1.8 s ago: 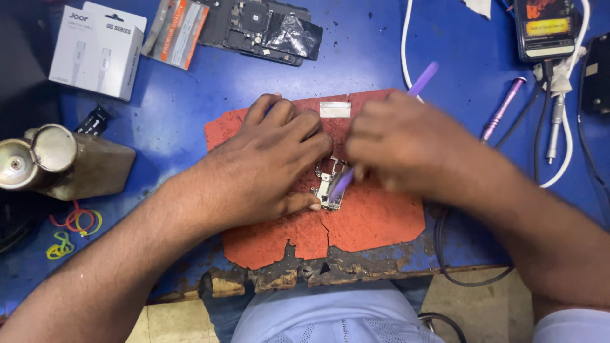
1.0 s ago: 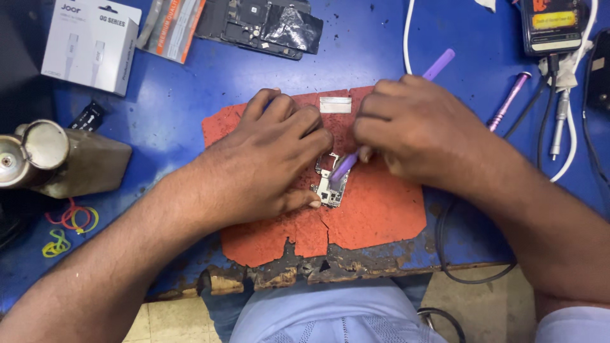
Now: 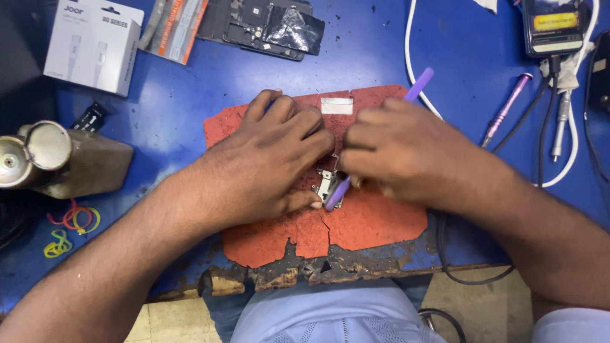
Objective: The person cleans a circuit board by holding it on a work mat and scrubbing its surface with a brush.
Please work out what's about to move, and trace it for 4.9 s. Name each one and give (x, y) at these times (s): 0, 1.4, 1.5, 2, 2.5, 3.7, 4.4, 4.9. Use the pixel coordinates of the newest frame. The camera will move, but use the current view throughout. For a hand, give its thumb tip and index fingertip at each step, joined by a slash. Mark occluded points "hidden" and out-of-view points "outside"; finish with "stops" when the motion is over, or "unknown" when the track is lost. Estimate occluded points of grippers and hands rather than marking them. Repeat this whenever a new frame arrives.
purple toothbrush: (379, 139) (386, 135) (394, 121) (383, 138) (397, 119) (398, 122) (385, 134) (388, 134)
right hand: (366, 172)/(364, 167) (376, 168)/(372, 161) (379, 164)/(373, 158) (375, 169)/(367, 162) (379, 165)/(369, 158) (378, 167)/(367, 160) (371, 171)/(374, 163) (372, 169)/(371, 162)

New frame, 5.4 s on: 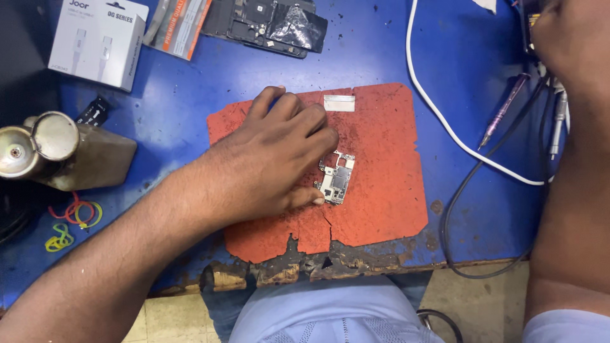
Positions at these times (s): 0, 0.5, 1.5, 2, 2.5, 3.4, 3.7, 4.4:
purple toothbrush: (395, 131) (401, 127) (394, 120) (379, 134) (380, 139) (384, 133) (388, 128) (389, 132)
right hand: (565, 13)/(558, 19) (387, 152)/(380, 149) (366, 166)/(366, 160) (374, 175)/(362, 170) (374, 171)/(367, 166) (380, 175)/(368, 170) (378, 175)/(368, 168) (378, 171)/(372, 164)

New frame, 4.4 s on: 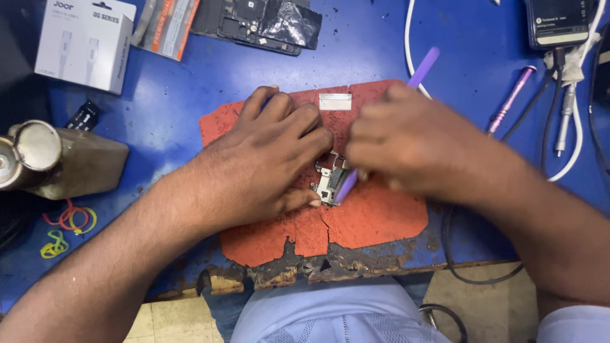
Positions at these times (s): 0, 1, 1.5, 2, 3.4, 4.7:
purple toothbrush: (386, 125) (390, 117) (387, 118) (374, 132) (394, 106) (399, 102)
right hand: (374, 166)/(369, 159) (362, 168)/(361, 162) (365, 166)/(359, 162) (368, 170)/(357, 163) (373, 150)/(371, 148) (376, 152)/(373, 146)

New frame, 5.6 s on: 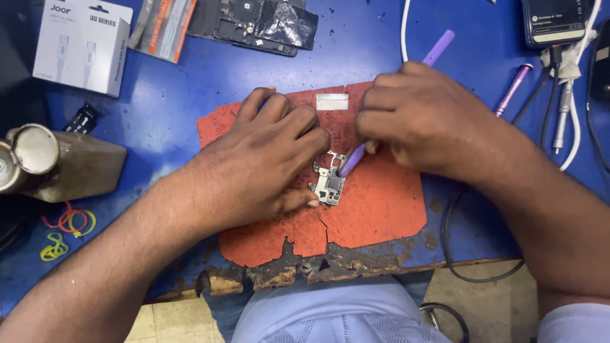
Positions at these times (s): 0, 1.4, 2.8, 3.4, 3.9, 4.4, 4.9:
purple toothbrush: (396, 104) (388, 116) (389, 112) (388, 108) (393, 103) (375, 132) (387, 117)
right hand: (372, 155)/(368, 151) (367, 169)/(360, 162) (364, 162)/(360, 158) (364, 151)/(360, 147) (372, 154)/(363, 150) (367, 170)/(359, 166) (372, 162)/(362, 157)

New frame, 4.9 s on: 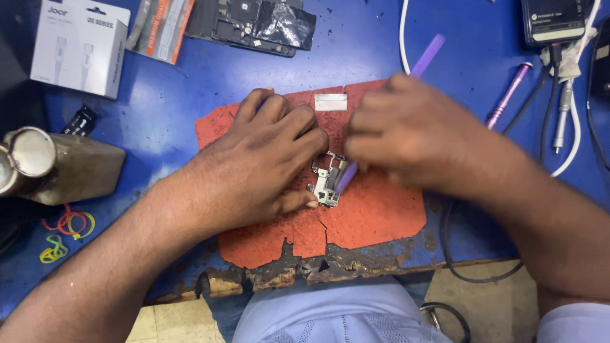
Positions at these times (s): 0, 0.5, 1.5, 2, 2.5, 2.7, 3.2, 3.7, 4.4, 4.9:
purple toothbrush: (389, 114) (394, 110) (383, 121) (396, 102) (376, 128) (388, 112) (391, 112) (371, 139) (392, 112) (380, 128)
right hand: (373, 160)/(364, 155) (372, 164)/(367, 160) (362, 163)/(359, 160) (367, 155)/(362, 151) (366, 164)/(355, 159) (366, 151)/(360, 148) (370, 157)/(362, 155) (366, 171)/(359, 165) (367, 167)/(363, 161) (368, 174)/(356, 169)

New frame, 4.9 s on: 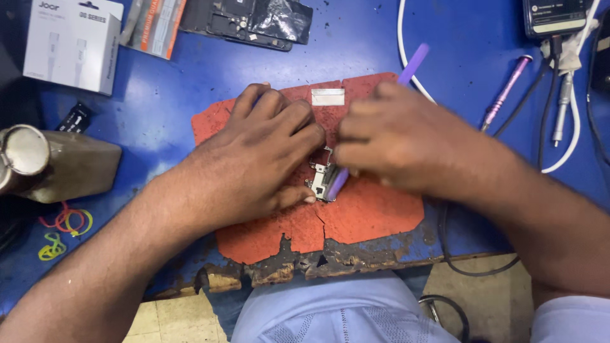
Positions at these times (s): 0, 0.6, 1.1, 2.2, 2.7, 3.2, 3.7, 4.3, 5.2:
purple toothbrush: (377, 122) (374, 120) (374, 123) (380, 120) (391, 104) (385, 113) (372, 126) (370, 128) (364, 127)
right hand: (365, 169)/(354, 164) (363, 162)/(352, 160) (364, 151)/(356, 147) (366, 159)/(360, 152) (371, 161)/(364, 154) (370, 165)/(362, 159) (366, 157)/(357, 153) (364, 158)/(358, 154) (362, 156)/(351, 151)

